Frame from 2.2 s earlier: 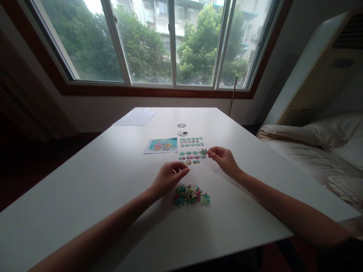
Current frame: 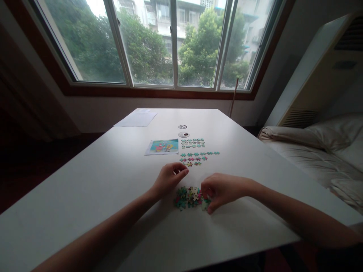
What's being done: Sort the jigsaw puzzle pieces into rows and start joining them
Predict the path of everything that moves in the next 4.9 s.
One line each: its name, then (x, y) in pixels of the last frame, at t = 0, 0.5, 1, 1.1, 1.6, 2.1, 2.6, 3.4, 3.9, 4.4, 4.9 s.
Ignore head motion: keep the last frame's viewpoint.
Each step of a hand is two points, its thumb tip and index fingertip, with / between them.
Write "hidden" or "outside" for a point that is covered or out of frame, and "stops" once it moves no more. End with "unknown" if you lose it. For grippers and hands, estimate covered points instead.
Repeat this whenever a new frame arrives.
light green jigsaw piece: (206, 205) (207, 192) (199, 176) (198, 177) (197, 178) (193, 166) (198, 160) (208, 142) stops
left hand: (188, 170)/(188, 173) (190, 172)/(190, 175) (195, 177)/(195, 180) (196, 178)/(196, 181) (198, 180)/(197, 183) (193, 170)/(191, 172) (193, 173)/(192, 175) (189, 173)/(188, 176) (189, 173)/(189, 176) (187, 171)/(187, 173) (189, 174)/(189, 176)
right hand: (212, 215)/(207, 201) (209, 197)/(206, 192) (199, 176)/(196, 169) (198, 177)/(196, 168) (196, 177)/(195, 169) (196, 170)/(197, 170) (201, 164)/(203, 164) (210, 143)/(211, 144) (209, 143)/(209, 142) (207, 172)/(205, 169) (216, 204)/(210, 194)

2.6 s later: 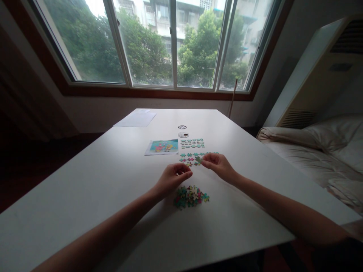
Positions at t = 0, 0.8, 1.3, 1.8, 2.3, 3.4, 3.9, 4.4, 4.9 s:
light green jigsaw piece: (199, 159) (208, 142) stops
green and yellow jigsaw piece: (205, 198) (205, 198) (205, 198) (205, 198) (211, 196) (196, 168) (197, 169) (205, 163) (204, 162)
left hand: (193, 173)/(192, 175) (189, 173)/(188, 176) (189, 173)/(189, 176) (187, 171)/(187, 173) (189, 173)/(189, 176) (194, 169)/(192, 174) (196, 171)/(194, 175) (182, 171)/(182, 175) (182, 179)/(183, 182)
right hand: (201, 163)/(203, 164) (210, 143)/(211, 144) (209, 144)/(209, 143) (206, 172)/(205, 169) (216, 203)/(210, 194) (201, 170)/(201, 172) (200, 169)/(202, 173) (209, 163)/(210, 166) (209, 164)/(207, 163)

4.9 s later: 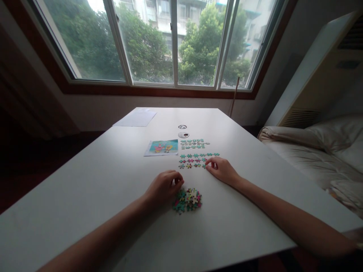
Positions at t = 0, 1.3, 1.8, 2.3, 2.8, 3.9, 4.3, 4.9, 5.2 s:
teal jigsaw piece: hidden (198, 190) (194, 182) (194, 188) (206, 161) (208, 140) stops
left hand: (181, 182)/(182, 185) (181, 183)/(182, 186) (192, 186)/(190, 190) (189, 188)/(189, 193) (181, 180)/(181, 183) stops
right hand: (208, 167)/(206, 165) (198, 193)/(198, 191) (199, 188)/(199, 188) (198, 187)/(198, 186) (209, 164)/(209, 167) (208, 139)/(210, 140) (207, 140)/(208, 139) (206, 139)/(208, 139) (204, 142)/(205, 142)

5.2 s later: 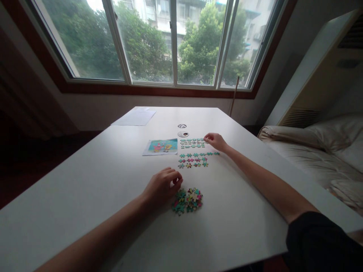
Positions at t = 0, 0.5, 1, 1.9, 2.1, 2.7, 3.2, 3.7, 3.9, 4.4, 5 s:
pink jigsaw piece: hidden (199, 194) (194, 185) (207, 158) (207, 158) (214, 159) stops
yellow-green jigsaw piece: hidden hidden hidden hidden hidden hidden hidden (191, 197) (190, 197) (192, 188) (194, 183)
left hand: (179, 180)/(181, 184) (182, 181)/(183, 184) (191, 188)/(190, 192) (183, 180)/(182, 184) (182, 180)/(182, 185) (182, 180)/(181, 185) (183, 180)/(182, 185) (187, 202)/(193, 195) (186, 204)/(192, 198) (188, 188)/(185, 190) (193, 183)/(188, 187)
right hand: (205, 140)/(205, 141) (202, 201)/(198, 191) (197, 184)/(197, 183) (211, 159)/(212, 163) (211, 159)/(212, 163) (217, 159)/(217, 158) (213, 158)/(212, 158) (214, 159)/(212, 158) (210, 165)/(208, 164) (200, 182)/(198, 182) (197, 184)/(198, 185)

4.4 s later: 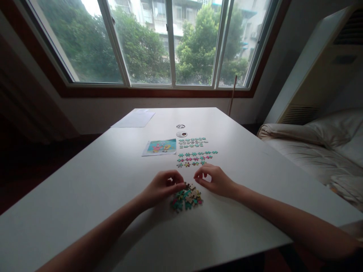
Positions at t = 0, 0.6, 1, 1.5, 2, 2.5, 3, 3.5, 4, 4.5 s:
yellow-green jigsaw piece: (188, 185) (190, 180) (204, 157) (207, 146) (212, 142) stops
pink and blue jigsaw piece: hidden hidden hidden hidden hidden hidden hidden (197, 192) (193, 179) (192, 180)
right hand: (197, 180)/(196, 180) (194, 181)/(195, 183) (207, 157)/(207, 161) (210, 146)/(210, 148) (214, 141)/(214, 141) (212, 140)/(211, 140) (201, 176)/(199, 173) (198, 197)/(198, 191) (198, 180)/(199, 182) (196, 179)/(197, 182)

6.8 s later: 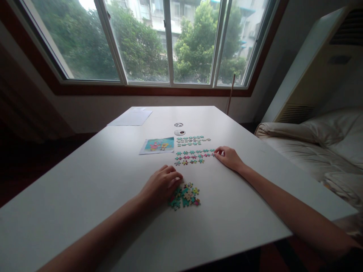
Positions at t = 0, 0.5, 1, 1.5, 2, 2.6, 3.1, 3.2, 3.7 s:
dark green jigsaw piece: (181, 182) (180, 180) (179, 178) (177, 174) (185, 171) (200, 157) (201, 156) (200, 158) (216, 142)
left hand: (180, 180)/(184, 181) (180, 180)/(182, 179) (180, 177)/(181, 179) (176, 175)/(179, 175) (185, 171)/(183, 167) (174, 173)/(177, 172) (172, 176)/(178, 177) stops
right hand: (216, 154)/(215, 154) (216, 154)/(214, 154) (215, 152)/(213, 152) (203, 165)/(201, 166) (191, 177)/(191, 178) (202, 160)/(202, 162) (204, 159)/(203, 162) (204, 160)/(203, 163) (218, 143)/(219, 145)

